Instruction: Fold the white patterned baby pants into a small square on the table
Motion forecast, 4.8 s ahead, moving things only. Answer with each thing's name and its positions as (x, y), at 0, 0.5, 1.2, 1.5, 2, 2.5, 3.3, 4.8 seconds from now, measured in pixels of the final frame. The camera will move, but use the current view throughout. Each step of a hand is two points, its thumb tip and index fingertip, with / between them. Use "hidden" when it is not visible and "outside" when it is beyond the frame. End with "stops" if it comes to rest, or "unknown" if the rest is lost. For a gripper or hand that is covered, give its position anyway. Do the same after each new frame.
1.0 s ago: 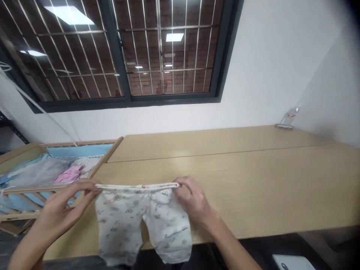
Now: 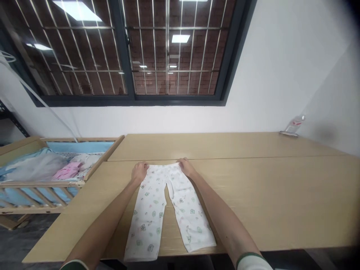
white patterned baby pants: (167, 201) (167, 196) (165, 196) (165, 197) (152, 198) (149, 204) (147, 196) (147, 204)
left hand: (148, 166)/(148, 166) (156, 163)/(155, 161) (212, 235)/(206, 232) (207, 229)/(204, 237) (163, 221)/(162, 242) (130, 234)/(129, 246) (150, 257)/(149, 239) (143, 262)/(148, 241)
right hand: (181, 164)/(177, 163) (181, 162)/(180, 161) (179, 162)/(179, 162) (179, 162)/(180, 161) (167, 155)/(169, 153) (150, 159)/(151, 157) (130, 226)/(121, 211) (152, 172)/(150, 165)

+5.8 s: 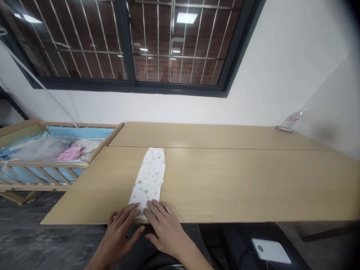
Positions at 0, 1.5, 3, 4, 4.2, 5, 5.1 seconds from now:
white patterned baby pants: (149, 180) (161, 173) (160, 172) (167, 162) (167, 161) stops
left hand: (137, 224)/(142, 212) (158, 172)/(154, 166) (147, 187)/(154, 185) (160, 174)/(162, 169) (160, 175)/(161, 169) (161, 172)/(162, 166) (161, 167)/(162, 165)
right hand: (147, 233)/(143, 212) (164, 158)/(163, 152) (164, 172)/(161, 167) (171, 179)/(169, 164) (171, 181)/(168, 166) (174, 163)/(172, 165) (174, 161)/(172, 162)

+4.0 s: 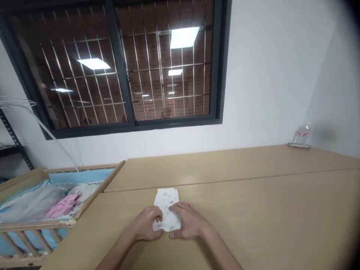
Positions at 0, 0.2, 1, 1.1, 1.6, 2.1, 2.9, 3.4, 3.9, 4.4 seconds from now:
white patterned baby pants: (167, 209) (167, 207) (165, 205) (166, 205) (166, 201) (163, 201) (165, 201) (166, 202) (168, 212) (165, 207)
left hand: (159, 229)/(161, 221) (158, 231)/(160, 221) (160, 226)/(160, 216) (159, 218)/(161, 213) (156, 202)/(156, 204) (161, 202)/(157, 190) (164, 213)/(158, 192) (162, 214)/(163, 199) (160, 205)/(161, 204) (159, 204)/(157, 202)
right hand: (172, 238)/(169, 211) (173, 241)/(169, 215) (174, 211)/(172, 213) (174, 208)/(172, 209) (174, 202)/(175, 194) (171, 199)/(172, 186) (169, 205)/(174, 190) (173, 209)/(168, 199) (172, 196)/(175, 190) (172, 196)/(180, 188)

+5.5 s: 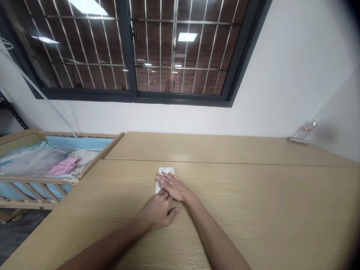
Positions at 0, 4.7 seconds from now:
white patterned baby pants: (164, 180) (130, 251)
right hand: (161, 182)/(155, 178) (179, 218)/(173, 214)

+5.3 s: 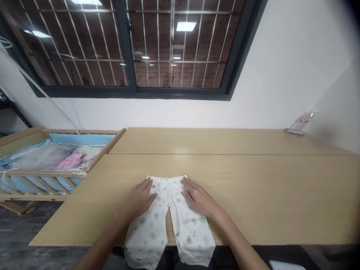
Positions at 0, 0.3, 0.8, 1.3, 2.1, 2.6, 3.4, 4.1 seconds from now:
white patterned baby pants: (169, 214) (170, 209) (169, 196) (172, 191) (167, 192) (167, 192) (162, 191) (151, 198)
left hand: (154, 194)/(153, 182) (156, 187)/(154, 177) (158, 169)/(156, 162) (174, 178)/(169, 169) (209, 233)/(207, 230) (209, 232)/(207, 229) (189, 223)/(184, 237) (133, 225)/(129, 242)
right hand: (184, 192)/(182, 180) (183, 184)/(181, 175) (181, 168)/(180, 161) (186, 157)/(186, 153) (182, 158)/(183, 157) (183, 158)/(183, 157) unknown

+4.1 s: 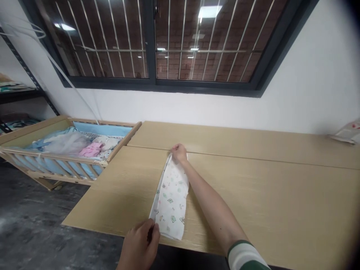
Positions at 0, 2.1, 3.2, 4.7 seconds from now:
white patterned baby pants: (172, 197) (185, 193) (192, 208) (189, 184)
left hand: (156, 223)/(152, 239) (197, 247)/(196, 226) (179, 255)/(187, 254) (194, 218)/(188, 205)
right hand: (173, 150)/(174, 149) (181, 161)/(177, 154) (210, 260)/(197, 253) (175, 203)/(164, 191)

